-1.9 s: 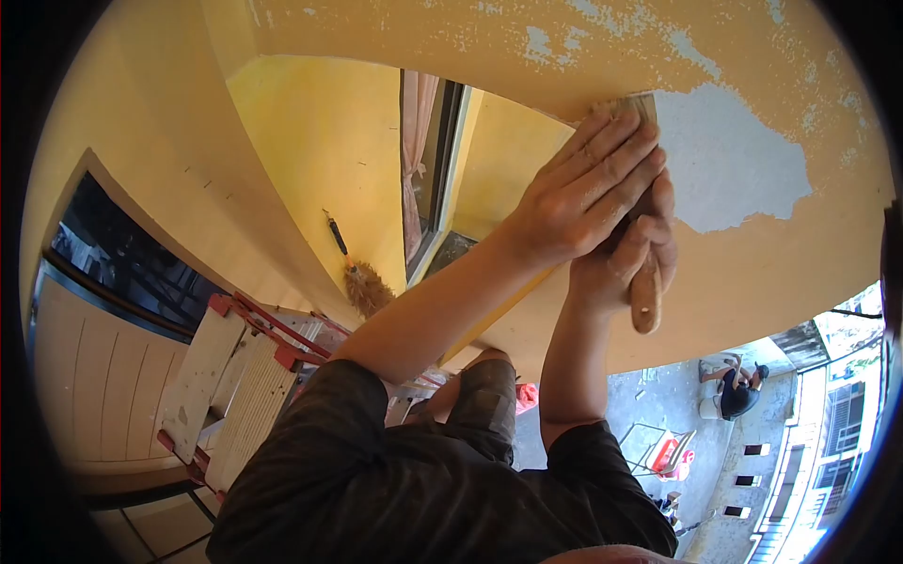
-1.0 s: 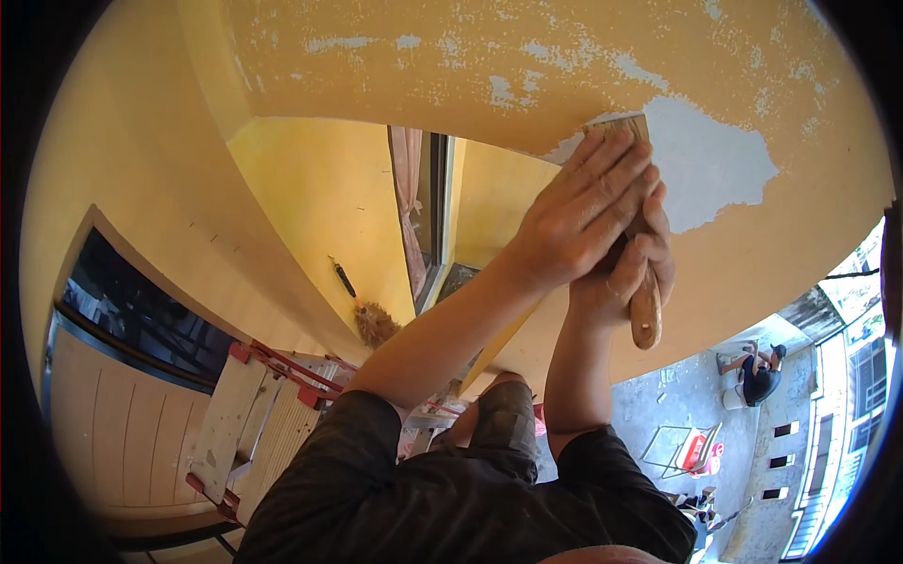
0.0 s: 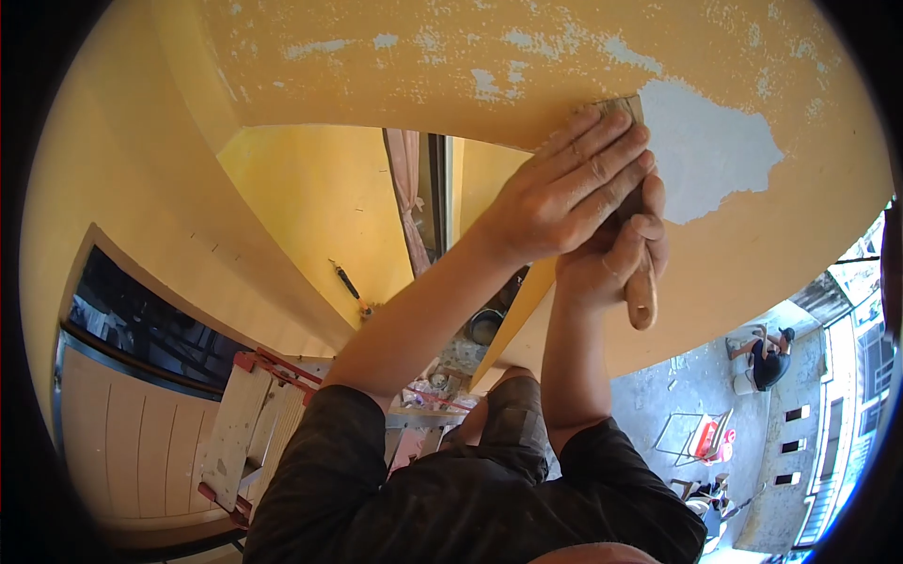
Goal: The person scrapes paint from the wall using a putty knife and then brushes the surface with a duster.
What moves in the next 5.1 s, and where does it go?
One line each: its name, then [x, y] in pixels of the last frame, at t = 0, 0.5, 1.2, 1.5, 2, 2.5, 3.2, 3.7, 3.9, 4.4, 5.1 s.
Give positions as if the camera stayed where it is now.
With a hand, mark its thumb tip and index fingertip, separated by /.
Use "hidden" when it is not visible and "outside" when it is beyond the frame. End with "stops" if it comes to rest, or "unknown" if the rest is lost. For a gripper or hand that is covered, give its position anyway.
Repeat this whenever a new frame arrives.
putty knife with wooden handle: [632, 211] [629, 214] [625, 257] [532, 332] [502, 374] [482, 418] [584, 434] [649, 264] [643, 226] [643, 208] [648, 210]
left hand: [619, 191]/[636, 160] [618, 193]/[638, 160] [616, 231]/[630, 206] [527, 304]/[531, 278] [495, 348]/[493, 322] [481, 397]/[473, 375] [585, 416]/[594, 387] [643, 247]/[670, 205] [635, 199]/[652, 160] [637, 188]/[647, 147] [640, 197]/[647, 150]
right hand: [637, 234]/[626, 219] [630, 241]/[619, 230] [613, 299]/[609, 285] [519, 347]/[526, 339] [486, 380]/[488, 376] [467, 426]/[463, 426] [567, 447]/[569, 432] [640, 290]/[637, 267] [625, 249]/[625, 234] [644, 235]/[636, 229] [654, 240]/[644, 225]

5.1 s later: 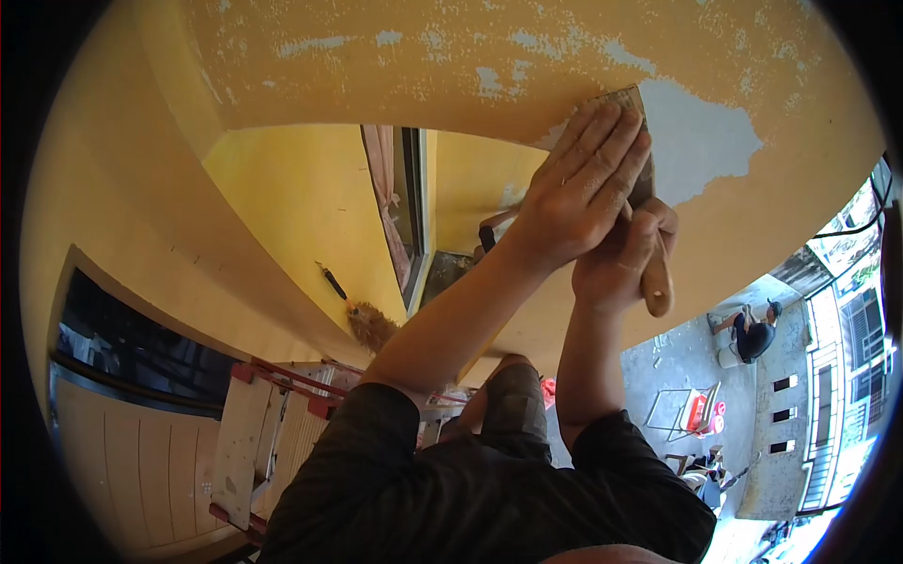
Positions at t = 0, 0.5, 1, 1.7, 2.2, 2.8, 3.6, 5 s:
putty knife with wooden handle: [642, 197] [633, 201] [634, 207] [633, 207] [640, 199] [644, 201] [500, 311] [628, 196]
left hand: [636, 186]/[641, 143] [630, 189]/[638, 146] [628, 190]/[638, 144] [627, 186]/[641, 142] [632, 185]/[646, 139] [638, 189]/[652, 145] [497, 300]/[495, 268] [626, 161]/[659, 141]
right hand: [648, 224]/[637, 211] [643, 227]/[629, 214] [642, 225]/[633, 211] [642, 223]/[629, 210] [644, 221]/[633, 207] [651, 221]/[644, 211] [488, 319]/[492, 318] [591, 273]/[644, 201]

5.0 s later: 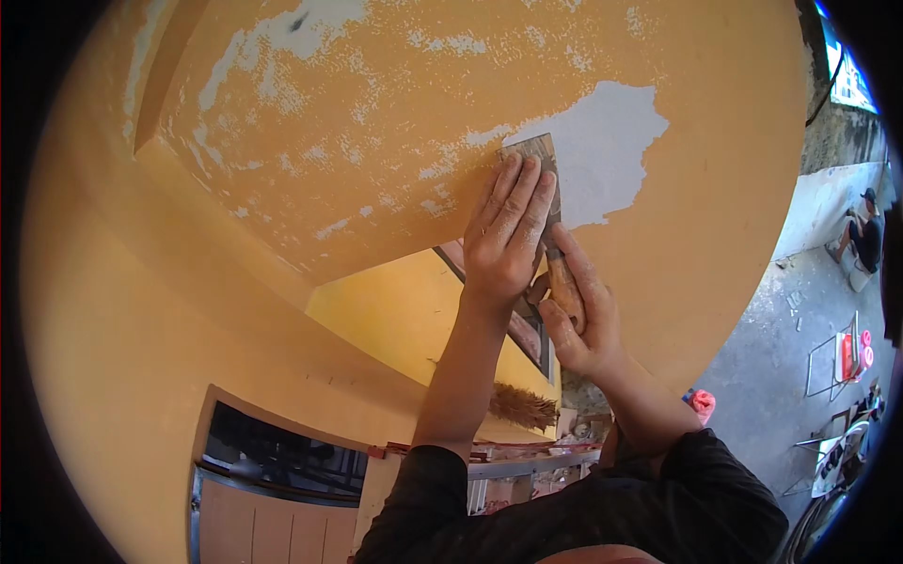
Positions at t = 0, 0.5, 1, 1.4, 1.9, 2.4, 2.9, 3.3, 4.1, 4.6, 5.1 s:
putty knife with wooden handle: [547, 233] [547, 224] [544, 222] [545, 233] [556, 222] [563, 213] [570, 214] [570, 213] [570, 218] stops
left hand: [538, 205]/[545, 174] [541, 196]/[545, 169] [531, 194]/[547, 165] [532, 206]/[549, 176] [542, 196]/[561, 167] [545, 186]/[564, 154] [553, 186]/[567, 153] [550, 186]/[570, 152] [548, 185]/[571, 151] [563, 178]/[571, 148] [551, 188]/[572, 156]
right hand: [551, 303]/[562, 228] [549, 288]/[558, 223] [539, 282]/[559, 219] [537, 294]/[560, 229] [549, 285]/[567, 220] [565, 287]/[575, 215] [573, 288]/[584, 213] [577, 288]/[580, 216] [568, 294]/[576, 218] [579, 283]/[578, 213] [577, 288]/[581, 219]

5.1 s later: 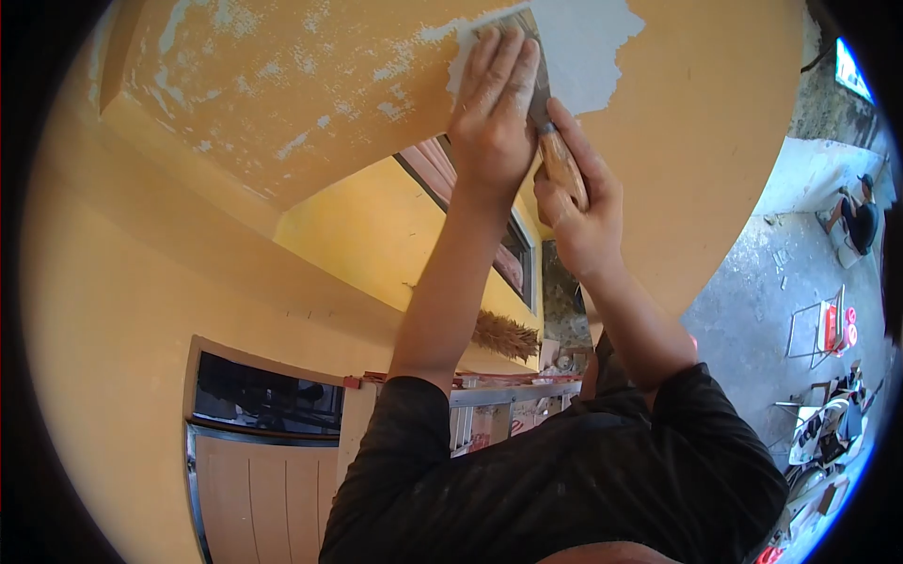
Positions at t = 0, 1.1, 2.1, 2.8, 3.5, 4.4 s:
putty knife with wooden handle: [540, 113] [521, 120] [519, 114] [596, 292] [574, 331] [592, 356]
left hand: [514, 81]/[535, 45] [488, 86]/[514, 49] [492, 79]/[520, 47] [591, 268]/[604, 243] [558, 326]/[569, 309] [574, 347]/[579, 322]
right hand: [545, 186]/[548, 113] [523, 186]/[529, 110] [516, 187]/[524, 114] [585, 330]/[604, 280] [576, 356]/[582, 335] [610, 383]/[604, 341]

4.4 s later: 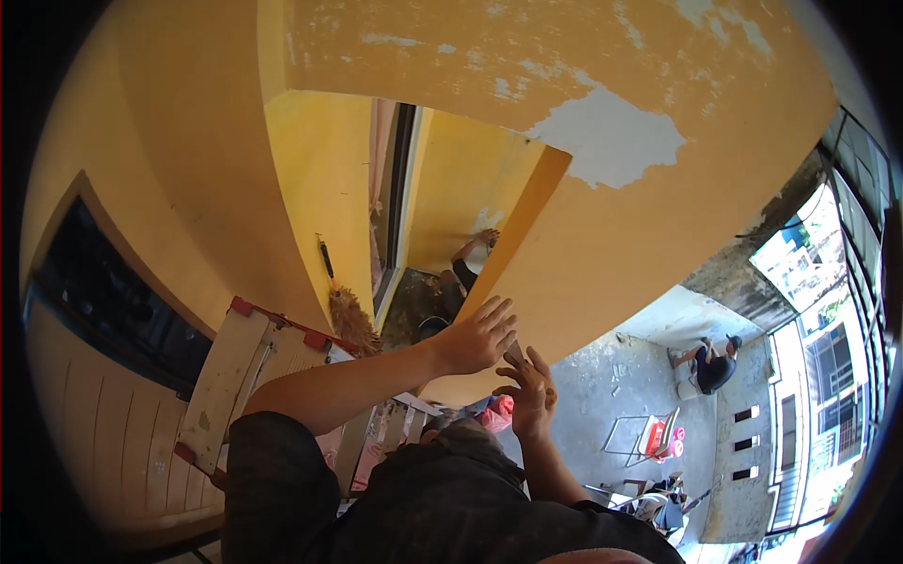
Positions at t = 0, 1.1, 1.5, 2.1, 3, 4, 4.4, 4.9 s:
putty knife with wooden handle: [516, 358] [562, 296] [617, 227] [573, 221] [548, 210] [551, 215] [542, 214] [555, 206]
left hand: [500, 347]/[510, 328] [538, 296]/[559, 281] [505, 302]/[529, 285] [438, 268]/[428, 260] [434, 287]/[415, 283] [430, 285]/[412, 287] [433, 288]/[416, 288] [432, 296]/[421, 289]
right hand: [539, 379]/[527, 350] [561, 330]/[565, 305] [622, 279]/[628, 241] [580, 261]/[585, 237] [565, 225]/[560, 212] [567, 233]/[566, 225] stops

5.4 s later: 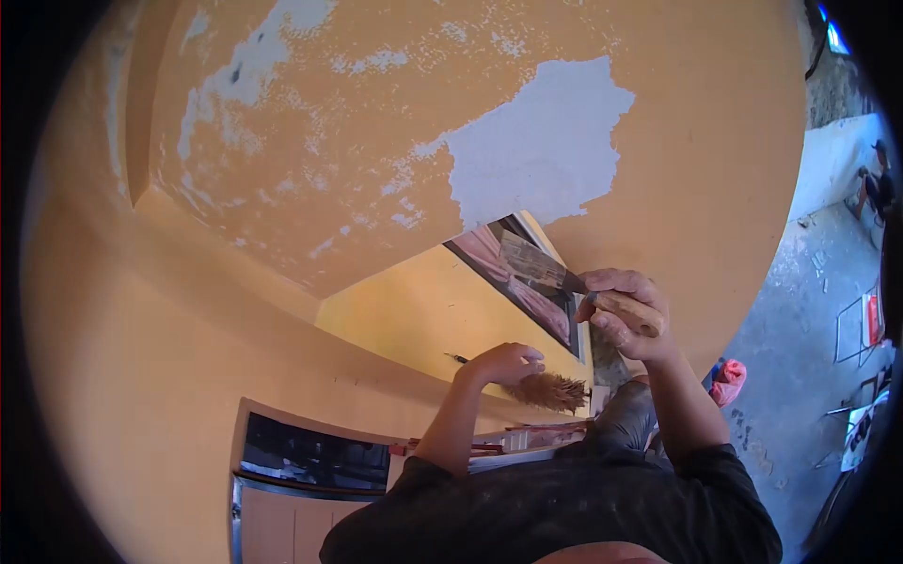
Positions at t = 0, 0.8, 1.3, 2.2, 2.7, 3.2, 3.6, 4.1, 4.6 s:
putty knife with wooden handle: [576, 285] [542, 248] [545, 247] [529, 247] [529, 253] [533, 258] [534, 266] [538, 267] [527, 264]
left hand: [542, 372]/[539, 363] [508, 254]/[509, 235] [511, 266]/[513, 247] [480, 228]/[496, 267] [488, 231]/[496, 270] [497, 242]/[502, 277] [498, 243]/[506, 277] [503, 243]/[508, 274] [480, 239]/[487, 277]
right hand: [592, 320]/[592, 286] [558, 278]/[556, 249] [568, 270]/[565, 245] [573, 263]/[568, 237] [559, 268]/[557, 248] [560, 275]/[557, 259] [555, 279]/[552, 263] [563, 279]/[560, 263] [547, 280]/[544, 262]

